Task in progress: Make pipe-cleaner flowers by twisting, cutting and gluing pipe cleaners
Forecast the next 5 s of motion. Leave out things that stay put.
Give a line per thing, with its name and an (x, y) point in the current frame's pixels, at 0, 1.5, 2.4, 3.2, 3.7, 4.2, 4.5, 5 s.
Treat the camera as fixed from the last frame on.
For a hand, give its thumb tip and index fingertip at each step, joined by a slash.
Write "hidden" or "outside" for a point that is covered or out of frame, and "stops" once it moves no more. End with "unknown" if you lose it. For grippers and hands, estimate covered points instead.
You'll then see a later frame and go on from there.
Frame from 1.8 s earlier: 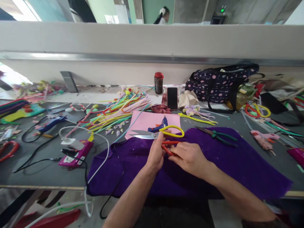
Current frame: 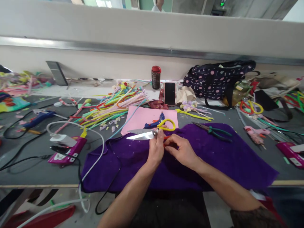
scissors with red and yellow handles: (157, 134) (154, 134) (155, 135) (157, 136) (159, 136) (151, 133) (151, 131) (149, 131)
left hand: (161, 131)/(166, 128) (158, 131)/(165, 129) (159, 132)/(164, 129) (165, 135)/(167, 131) (166, 136)/(166, 130) (155, 130)/(159, 126) (148, 126)/(155, 124) (147, 127)/(155, 126)
right hand: (167, 148)/(165, 146) (168, 149)/(166, 151) (166, 148)/(165, 148) (166, 149)/(166, 149) (169, 149)/(167, 150) (173, 148)/(175, 144) (177, 143)/(174, 142) (166, 148)/(161, 146)

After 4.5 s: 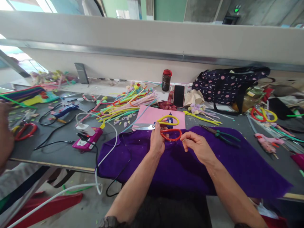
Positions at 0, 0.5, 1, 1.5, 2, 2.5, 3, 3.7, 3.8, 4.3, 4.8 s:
scissors with red and yellow handles: (161, 127) (159, 128) (160, 128) (163, 129) (169, 131) (173, 132) (165, 129) (166, 128) (166, 128) (164, 129) (163, 127)
left hand: (158, 123)/(165, 121) (158, 123)/(164, 124) (161, 125)/(167, 123) (163, 125)/(171, 124) (169, 127)/(178, 127) (174, 129)/(182, 128) (166, 126)/(175, 126) (166, 125)/(175, 126) (166, 124)/(174, 125) stops
right hand: (185, 140)/(182, 139) (174, 145)/(169, 143) (179, 139)/(178, 140) (190, 150)/(187, 146) (207, 176)/(205, 178) (213, 189)/(206, 187) (174, 147)/(173, 148) (173, 146)/(172, 147) (174, 144)/(173, 146) (172, 147)/(171, 147) (173, 147)/(172, 147)

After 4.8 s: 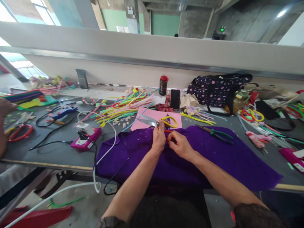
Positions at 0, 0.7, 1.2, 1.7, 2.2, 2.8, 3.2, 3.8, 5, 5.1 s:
scissors with red and yellow handles: (161, 124) (159, 124) (160, 125) (163, 127) (161, 125) (163, 125) (158, 124) (163, 124) (197, 152) (197, 152)
left hand: (163, 122)/(169, 122) (157, 119)/(166, 118) (161, 120)/(169, 120) (163, 123)/(171, 123) (162, 123)/(170, 123) (164, 122)/(171, 122) (157, 120)/(165, 119) (164, 122)/(173, 122) (168, 131)/(167, 128) (167, 132)/(166, 128)
right hand: (171, 142)/(170, 142) (178, 146)/(177, 144) (169, 153)/(167, 151) (171, 140)/(170, 141) (172, 138)/(169, 140) (173, 141)/(174, 144) (169, 192)/(169, 193) (170, 142)/(172, 141) (153, 115)/(151, 114) (143, 115)/(139, 116)

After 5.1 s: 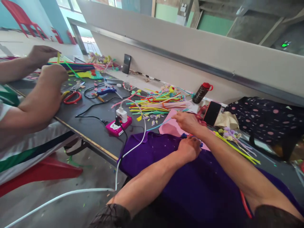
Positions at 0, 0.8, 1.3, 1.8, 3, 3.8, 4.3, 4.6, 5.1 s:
small bunch of green and pastel pipe cleaners: hidden hidden hidden hidden hidden (154, 96) (164, 84) (167, 72) (197, 60)
cream pipe cleaner: hidden hidden hidden hidden hidden hidden hidden (161, 54) (207, 50)
left hand: (201, 149)/(200, 144) (203, 154)/(200, 155) (202, 157)/(197, 158) (202, 157)/(199, 157) (197, 158)/(195, 159) (197, 141)/(196, 144) (180, 116)/(183, 120) (178, 115)/(181, 118) (178, 115)/(182, 118)
right hand: (179, 120)/(174, 118) (164, 111)/(164, 111) (165, 110)/(164, 108) (164, 109)/(163, 108) (161, 109)/(161, 109) (164, 103)/(164, 105) (165, 91)/(164, 93) (167, 83)/(165, 82) (184, 67)/(183, 67)

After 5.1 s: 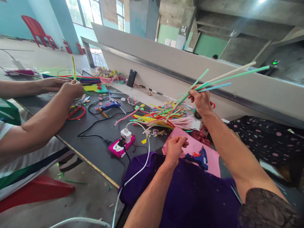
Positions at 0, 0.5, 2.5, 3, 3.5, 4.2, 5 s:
small bunch of green and pastel pipe cleaners: (204, 87) (214, 92) (183, 143) (184, 141) (186, 142) (191, 142) (184, 140)
cream pipe cleaner: (214, 80) (222, 88) (184, 139) (183, 137) (185, 138) (193, 139) (183, 138)
left hand: (185, 137)/(188, 140) (186, 138)/(188, 140) (188, 138)/(193, 148) (189, 139)/(195, 150) (191, 141)/(196, 151) (196, 145)/(201, 155) (189, 139)/(194, 144)
right hand: (191, 92)/(190, 91) (198, 94)/(197, 94) (169, 124)/(170, 123) (170, 116)/(170, 114) unknown

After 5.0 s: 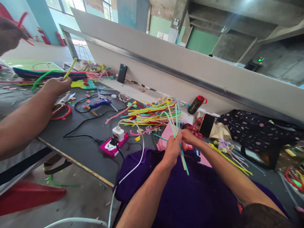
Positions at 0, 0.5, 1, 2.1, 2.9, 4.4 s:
small bunch of green and pastel pipe cleaners: (177, 135) (175, 134) (178, 133) (195, 136) (190, 144) (182, 145)
cream pipe cleaner: (176, 133) (173, 132) (176, 131) (196, 128) (192, 145) (204, 138)
left hand: (182, 134)/(187, 139) (180, 132)/(184, 138) (182, 133)/(188, 138) (198, 152)/(197, 161) (187, 134)/(188, 132) (185, 138)/(187, 137)

